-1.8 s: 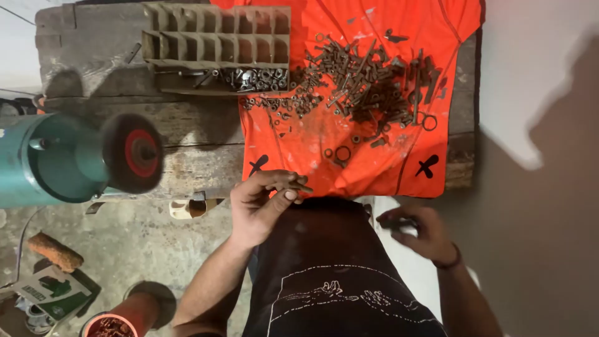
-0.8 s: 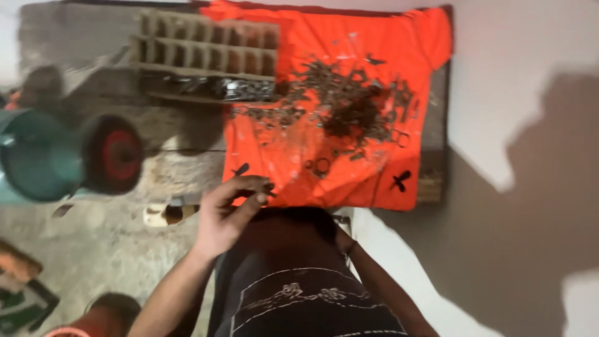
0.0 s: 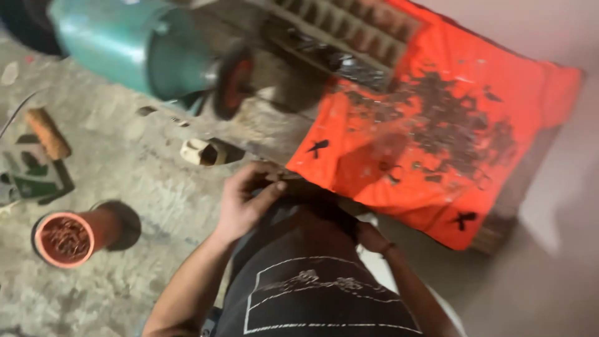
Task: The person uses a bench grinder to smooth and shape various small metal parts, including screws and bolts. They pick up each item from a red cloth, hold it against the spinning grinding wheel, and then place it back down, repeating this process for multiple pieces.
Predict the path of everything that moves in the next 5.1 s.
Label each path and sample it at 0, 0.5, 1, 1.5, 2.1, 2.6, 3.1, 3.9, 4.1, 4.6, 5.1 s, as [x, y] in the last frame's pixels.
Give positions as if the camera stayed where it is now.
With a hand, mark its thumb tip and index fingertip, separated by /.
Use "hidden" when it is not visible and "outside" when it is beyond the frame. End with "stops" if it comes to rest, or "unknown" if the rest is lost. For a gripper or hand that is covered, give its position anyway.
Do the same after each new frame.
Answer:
small metal bolt: [287, 176] [237, 181] [235, 158] [257, 149] [270, 149] [270, 148] [270, 148] [259, 142] [259, 143] [262, 143] [266, 145]
left hand: [282, 186]/[277, 175] [234, 188]/[236, 174] [234, 162]/[242, 160] [255, 154]/[259, 154] [262, 150]/[267, 157] [259, 150]/[266, 154] [260, 147]/[263, 152] [258, 148]/[265, 147] [258, 147]/[266, 148] [256, 146]/[261, 150] [255, 146]/[257, 153]
right hand: [349, 235]/[348, 233] [238, 189]/[241, 179] [232, 160]/[230, 152] [260, 150]/[261, 148] [278, 150]/[280, 163] [280, 151]/[283, 162] [285, 146]/[292, 161] [257, 143]/[257, 140] [259, 143]/[259, 141] [265, 143]/[268, 151] [279, 143]/[284, 157]

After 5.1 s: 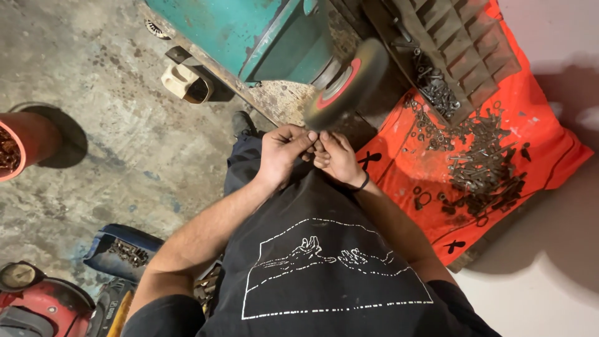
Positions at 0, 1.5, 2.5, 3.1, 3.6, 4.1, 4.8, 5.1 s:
small metal bolt: [316, 132] [318, 131] [313, 135] [308, 141] [306, 139] [301, 137] [296, 132] [295, 132]
left hand: [312, 134]/[310, 143] [312, 135]/[312, 137] [307, 139]/[305, 140] [298, 148]/[298, 139] [298, 142]/[299, 149] [291, 141]/[290, 123] [287, 135]/[288, 119] [284, 136]/[288, 119]
right hand: [326, 133]/[323, 148] [316, 135]/[307, 135] [308, 140]/[305, 139] [307, 144]/[312, 137] [307, 145]/[316, 135] [304, 143]/[314, 136] [302, 138]/[300, 137] [304, 138]/[297, 142]

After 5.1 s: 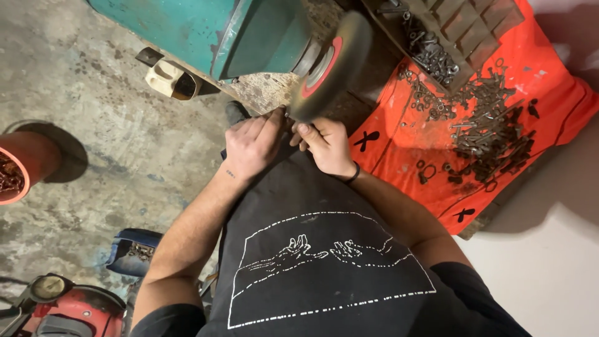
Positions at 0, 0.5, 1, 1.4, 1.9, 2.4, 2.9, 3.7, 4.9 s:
right hand: [302, 124]/[295, 129] [306, 125]/[297, 134] [314, 125]/[302, 134] [314, 122]/[302, 135] [317, 121]/[307, 135] [316, 120]/[307, 139] [317, 120]/[311, 140] [305, 123]/[298, 122] [310, 122]/[297, 131]

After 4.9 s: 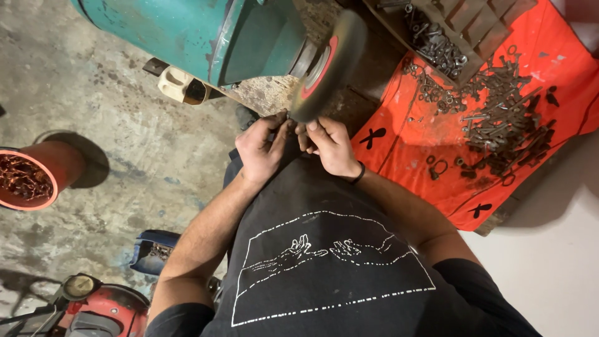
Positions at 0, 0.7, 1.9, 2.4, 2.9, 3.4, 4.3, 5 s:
right hand: [311, 122]/[300, 132] [314, 122]/[304, 132] [318, 119]/[313, 135] [312, 123]/[309, 142] [310, 124]/[313, 121] [311, 118]/[310, 112] [314, 115]/[314, 122] [313, 115]/[310, 121]

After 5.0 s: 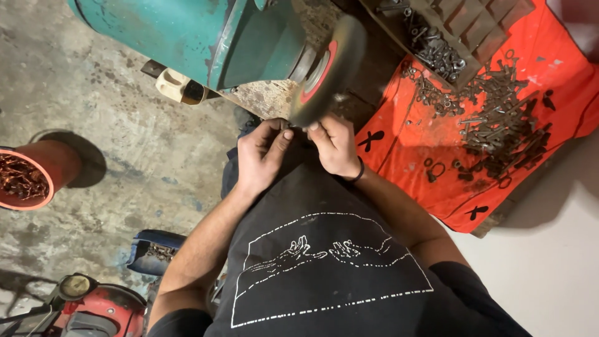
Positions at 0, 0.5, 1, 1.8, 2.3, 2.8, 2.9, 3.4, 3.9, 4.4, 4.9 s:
left hand: [289, 131]/[287, 129] [292, 130]/[291, 130] [291, 127]/[291, 128] [282, 127]/[289, 131] [286, 123]/[290, 132] [282, 121]/[294, 132] [282, 121]/[294, 131] [277, 121]/[289, 133] [285, 128]/[285, 123] [291, 127]/[295, 133] [287, 122]/[297, 128]
right hand: [311, 120]/[308, 125] [322, 119]/[312, 119] [322, 117]/[311, 116] [315, 121]/[304, 132] [318, 115]/[314, 134] [319, 113]/[313, 131] [318, 114]/[313, 132] [313, 117]/[306, 136] [318, 120]/[307, 129] [321, 116]/[315, 139] [320, 113]/[320, 137]

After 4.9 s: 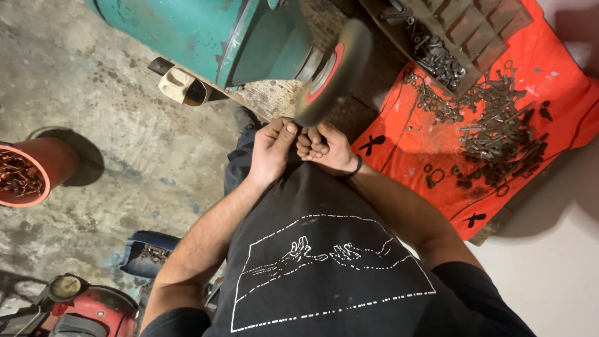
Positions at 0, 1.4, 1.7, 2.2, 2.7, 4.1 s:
left hand: [291, 125]/[300, 132] [295, 138]/[295, 131] [297, 133]/[298, 135] [294, 132]/[299, 132] [291, 134]/[297, 134] [290, 124]/[302, 138]
right hand: [323, 119]/[322, 142] [322, 125]/[315, 125] [325, 121]/[321, 141] stops

